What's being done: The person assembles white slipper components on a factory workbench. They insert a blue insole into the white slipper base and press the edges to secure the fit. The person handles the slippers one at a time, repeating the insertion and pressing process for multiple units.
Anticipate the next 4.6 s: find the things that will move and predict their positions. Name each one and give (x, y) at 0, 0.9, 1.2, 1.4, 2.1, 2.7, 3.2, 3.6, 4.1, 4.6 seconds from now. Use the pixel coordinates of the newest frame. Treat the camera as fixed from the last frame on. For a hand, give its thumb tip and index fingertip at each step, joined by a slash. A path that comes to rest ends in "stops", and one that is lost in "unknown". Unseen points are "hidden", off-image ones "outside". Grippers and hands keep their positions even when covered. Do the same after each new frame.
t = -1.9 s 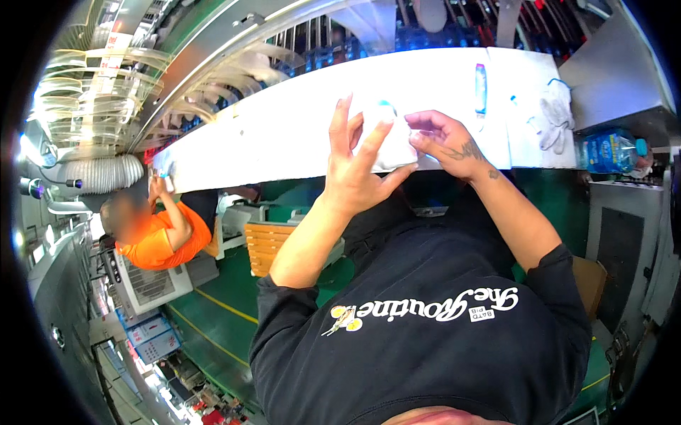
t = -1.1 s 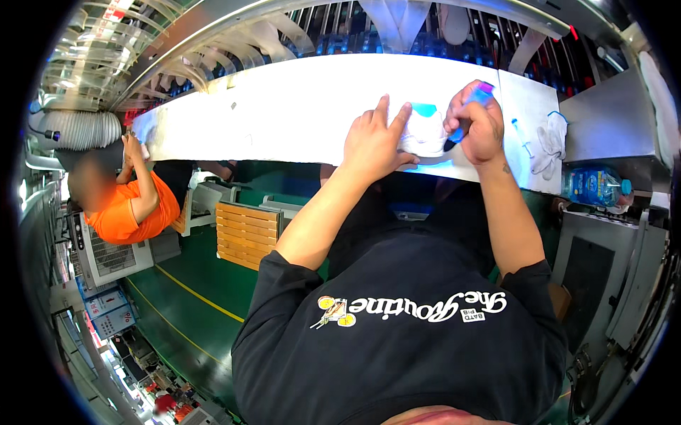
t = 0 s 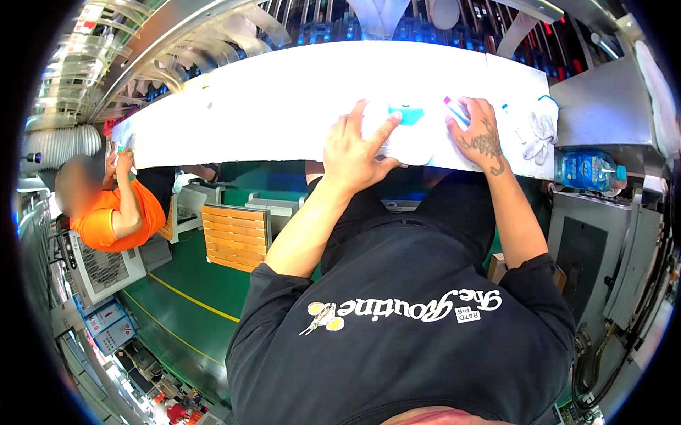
white shoe with teal last: (408, 133) (403, 138) (404, 146) (402, 154) (388, 157) (387, 153) (409, 145) (414, 132) (413, 132) (420, 125)
blue and pink utility knife: (460, 115) (472, 122) stops
left hand: (393, 160)/(400, 117) (383, 161)/(398, 114) (387, 168)/(397, 123) (395, 174)/(400, 130) (390, 177)/(379, 136) (389, 170)/(378, 132) (397, 166)/(402, 136) (395, 160)/(393, 112) (393, 152)/(364, 119) (396, 158)/(377, 101)
right hand: (452, 118)/(462, 100) (399, 181)/(419, 106) (402, 183)/(417, 117) (398, 197)/(416, 128) (400, 205)/(378, 137) (387, 190)/(376, 136) (396, 175)/(403, 138) (401, 152)/(419, 118) (402, 148)/(423, 116) (439, 114)/(437, 102)

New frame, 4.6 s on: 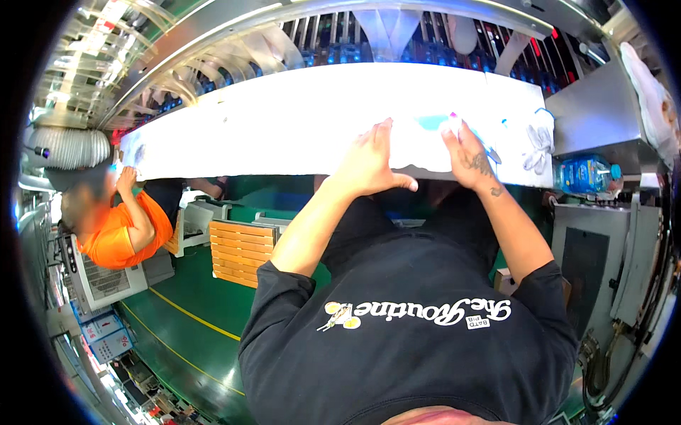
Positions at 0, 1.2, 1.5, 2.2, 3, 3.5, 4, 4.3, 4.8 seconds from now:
white shoe with teal last: (428, 141) (376, 159) (343, 163) (344, 145) (375, 169) (391, 176) (387, 183) (388, 181) (385, 172)
blue and pink utility knife: (476, 138) (476, 138) (476, 138) (471, 138) (416, 114) (438, 131) (430, 138) (428, 138) (426, 123)
left hand: (406, 173)/(388, 119) (369, 166)/(372, 126) (343, 149)/(333, 123) (327, 134)/(327, 126) (377, 199)/(373, 146) (397, 208)/(396, 147) (396, 206)/(395, 164) (394, 204)/(394, 169) (399, 192)/(395, 155)
right hand: (445, 130)/(442, 120) (386, 160)/(401, 120) (447, 131)/(459, 108) (471, 146)/(478, 133) (412, 88)/(395, 104) (449, 105)/(428, 131) (443, 106)/(424, 133) (445, 96)/(430, 122) (437, 87)/(418, 113)

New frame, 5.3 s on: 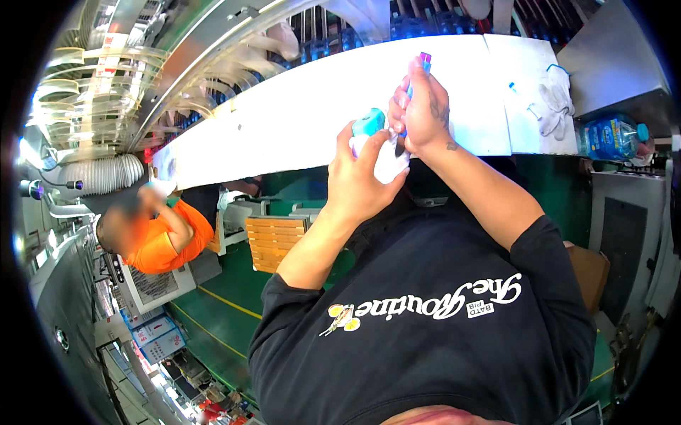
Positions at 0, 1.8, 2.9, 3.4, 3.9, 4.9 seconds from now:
blue and pink utility knife: (412, 98) (450, 106) stops
white shoe with teal last: hidden hidden (446, 8) (339, 81) (350, 93) (292, 122)
left hand: (399, 170)/(386, 131) (344, 118)/(327, 112) (338, 116)/(319, 115) (379, 119)/(344, 100) (360, 115)/(340, 111) (307, 143)/(289, 143)

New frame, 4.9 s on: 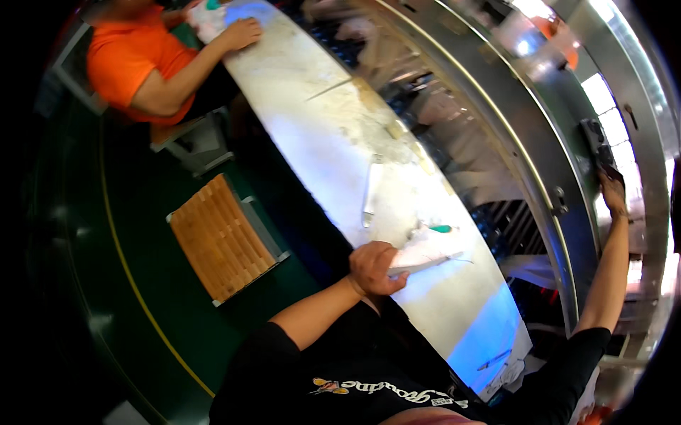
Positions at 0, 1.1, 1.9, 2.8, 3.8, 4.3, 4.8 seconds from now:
white shoe with teal last: (426, 248) (422, 287) (428, 320) (405, 306) (401, 320) (404, 324) (408, 324)
white laced shoe: hidden (459, 304) (440, 330) (430, 314) (428, 321) stops
left hand: (406, 269)/(397, 251) (409, 320)/(411, 289) (431, 320)/(438, 302) (448, 298)/(448, 294) (438, 299)/(440, 297) (441, 301)/(443, 298) (446, 299)/(449, 295)
right hand: (600, 174)/(600, 167) (438, 334)/(445, 324) (457, 334)/(471, 322) (454, 300)/(457, 295) (451, 305)/(452, 302) stops

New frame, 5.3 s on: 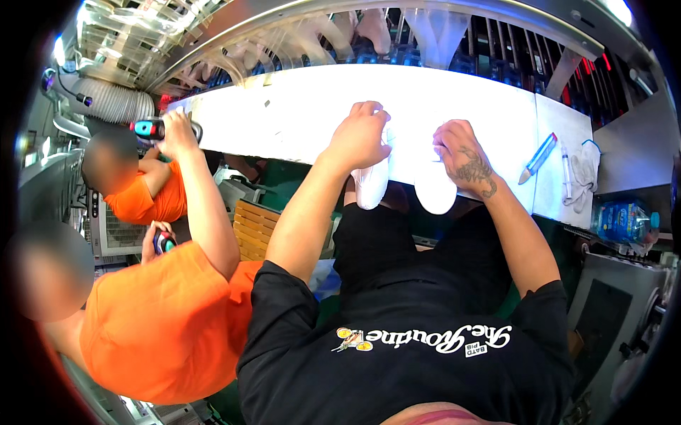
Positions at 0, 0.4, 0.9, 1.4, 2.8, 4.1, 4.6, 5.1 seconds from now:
white shoe with teal last: (372, 175) (370, 175) (378, 175) (387, 163) (367, 185) (370, 186) (372, 179) (374, 179)
white laced shoe: (434, 175) (431, 175) (441, 164) (436, 158) (408, 174) (409, 173) (411, 168) (413, 168)
left hand: (382, 144)/(384, 118) (364, 132)/(365, 120) (393, 129)/(389, 127) (414, 138)/(413, 133) (394, 146)/(393, 141) (395, 142)/(395, 142) (399, 145)/(399, 141) (399, 147)/(402, 140)
right hand: (440, 146)/(438, 143) (439, 146)/(440, 144) (445, 145)/(446, 141) (443, 140)/(444, 136) (410, 142)/(409, 140) (412, 145)/(413, 142) (418, 142)/(417, 137) (415, 142)/(413, 136)

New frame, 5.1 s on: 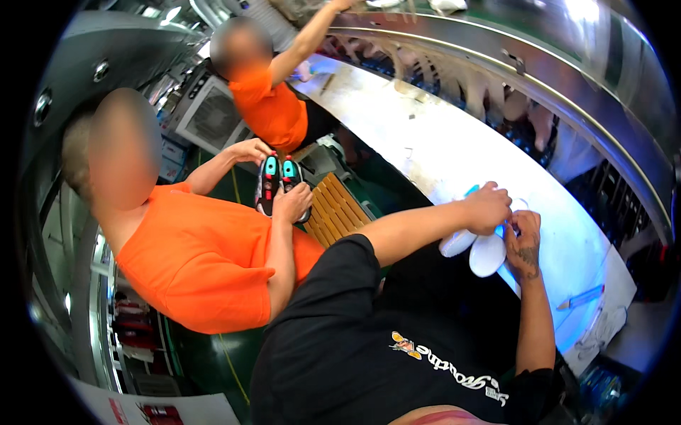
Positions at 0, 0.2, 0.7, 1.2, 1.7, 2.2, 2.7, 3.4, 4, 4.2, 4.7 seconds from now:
white shoe with teal last: (460, 234) (459, 237) (460, 234) (456, 237) (457, 237) (455, 237) (455, 236) (468, 216) (495, 254) (501, 273) (496, 295)
white laced shoe: (493, 244) (496, 240) (493, 241) (492, 246) (492, 245) (492, 248) (492, 247) (495, 243) (474, 280) (486, 298) (485, 320)
left hand: (493, 222)/(498, 217) (494, 219)/(508, 201) (498, 212)/(501, 206) (499, 220)/(501, 216) (499, 216)/(499, 214) (496, 218)/(497, 216) (493, 219)/(495, 219) (466, 241)/(458, 214) (471, 262)/(489, 244) (482, 285)/(503, 266) (484, 321)/(481, 307)
right hand: (507, 226)/(509, 221) (508, 235)/(517, 222) (512, 240)/(517, 233) (506, 226)/(509, 217) (509, 223)/(509, 219) (508, 226)/(508, 223) (507, 226)/(507, 225) (490, 266)/(505, 250) (486, 281)/(489, 272) (494, 301)/(502, 293) (491, 322)/(501, 321)

